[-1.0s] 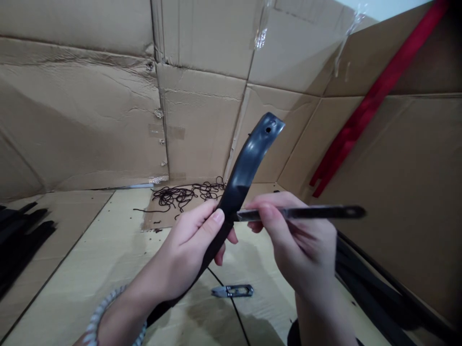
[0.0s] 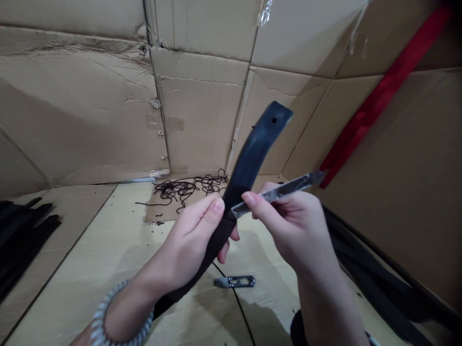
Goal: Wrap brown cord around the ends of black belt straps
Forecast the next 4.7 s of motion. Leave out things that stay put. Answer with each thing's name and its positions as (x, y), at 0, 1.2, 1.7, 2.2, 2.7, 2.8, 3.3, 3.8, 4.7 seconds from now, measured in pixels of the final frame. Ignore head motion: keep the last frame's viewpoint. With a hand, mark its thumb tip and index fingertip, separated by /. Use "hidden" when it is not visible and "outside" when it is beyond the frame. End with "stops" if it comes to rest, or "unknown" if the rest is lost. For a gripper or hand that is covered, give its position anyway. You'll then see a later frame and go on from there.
black belt strap with brown cord wrapping: (228, 217) (224, 215) (230, 220) (229, 219) (233, 226) (231, 226) (230, 224) (222, 223) (227, 220)
flat metal pointed tool: (278, 193) (266, 185) (299, 205) (269, 185) (283, 183) (290, 184) (271, 190) (246, 194) (337, 178)
left hand: (225, 197)/(235, 232) (224, 190)/(233, 216) (232, 198)/(235, 228) (230, 195)/(235, 221) (235, 200)/(240, 227) (234, 200)/(240, 227) (232, 197)/(243, 226) (226, 192)/(232, 225) (228, 194)/(240, 220)
right hand: (243, 192)/(252, 221) (238, 179)/(247, 218) (242, 208)/(247, 242) (230, 188)/(248, 220) (250, 180)/(310, 135) (257, 179)/(318, 136) (247, 182)/(290, 153) (231, 196)/(261, 169) (340, 156)/(331, 175)

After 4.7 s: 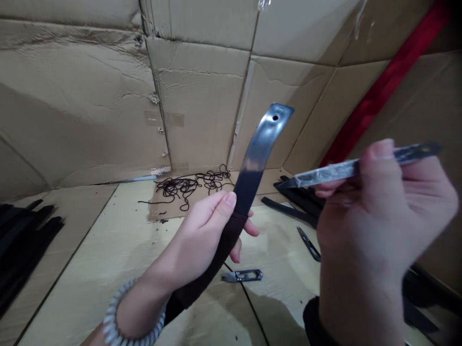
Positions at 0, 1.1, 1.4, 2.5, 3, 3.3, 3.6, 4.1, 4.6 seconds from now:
black belt strap with brown cord wrapping: (238, 216) (221, 206) (221, 206) (236, 214) (232, 214) (229, 208) (225, 203) (222, 204) (228, 205)
flat metal pointed tool: (357, 167) (329, 216) (306, 201) (292, 186) (270, 190) (329, 177) (314, 189) (281, 212) (262, 186)
left hand: (237, 189)/(250, 215) (218, 169)/(239, 197) (220, 171)/(238, 199) (235, 183)/(248, 216) (233, 183)/(250, 211) (227, 179)/(250, 197) (219, 176)/(240, 185) (215, 175)/(239, 184) (225, 181)/(244, 208)
right hand: (360, 144)/(351, 165) (282, 210)/(294, 203) (273, 190)/(268, 196) (283, 172)/(278, 194) (248, 180)/(253, 211) (329, 153)/(317, 174) (283, 181)/(257, 175) (242, 209)/(225, 201) (232, 182)/(222, 188)

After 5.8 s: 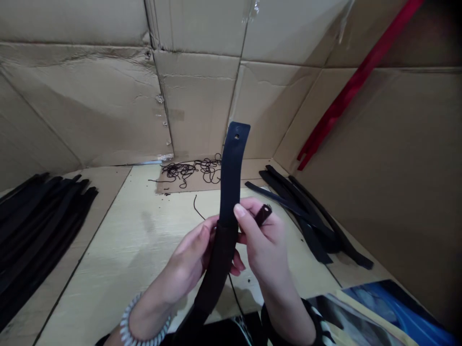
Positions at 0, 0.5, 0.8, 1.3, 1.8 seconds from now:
black belt strap with brown cord wrapping: (227, 229) (214, 230) stops
flat metal pointed tool: (258, 220) (279, 219) (247, 199) (239, 197) (229, 205)
left hand: (209, 221)/(236, 217) (206, 243)/(228, 260) (207, 241)/(229, 260) (209, 236)/(227, 257) (211, 235)/(226, 259)
right hand: (233, 202)/(230, 219) (323, 194)/(257, 205) (254, 184)/(229, 194) (235, 183)/(244, 181) (221, 192)/(229, 195)

